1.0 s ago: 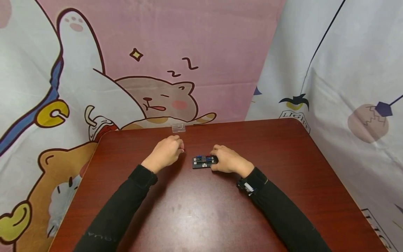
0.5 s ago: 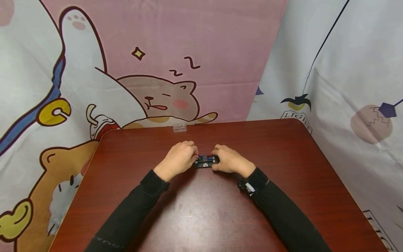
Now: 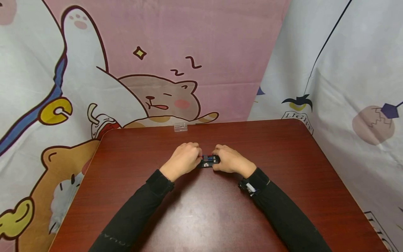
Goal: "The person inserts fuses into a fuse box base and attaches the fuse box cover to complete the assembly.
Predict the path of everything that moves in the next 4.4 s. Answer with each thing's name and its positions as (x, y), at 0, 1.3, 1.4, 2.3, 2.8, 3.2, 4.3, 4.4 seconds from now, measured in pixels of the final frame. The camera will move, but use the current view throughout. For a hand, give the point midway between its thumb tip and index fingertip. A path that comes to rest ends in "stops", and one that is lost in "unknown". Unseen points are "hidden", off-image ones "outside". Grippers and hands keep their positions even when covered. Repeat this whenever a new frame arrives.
left hand: (199, 160) (200, 162) (200, 161) (200, 161) (201, 161) (189, 139) (174, 128) (174, 127)

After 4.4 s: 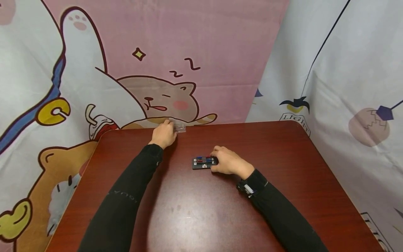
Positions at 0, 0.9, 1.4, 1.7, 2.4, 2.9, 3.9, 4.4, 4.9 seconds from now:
clear plastic fuse box cover: (179, 128) (180, 130) (192, 133) (197, 139) (198, 149) (201, 152) (202, 157) stops
left hand: (173, 128) (174, 132) (185, 134) (190, 140) (193, 150) (197, 153) (198, 158) stops
right hand: (210, 163) (210, 164) (210, 164) (210, 164) (210, 163) (207, 153) (207, 159) stops

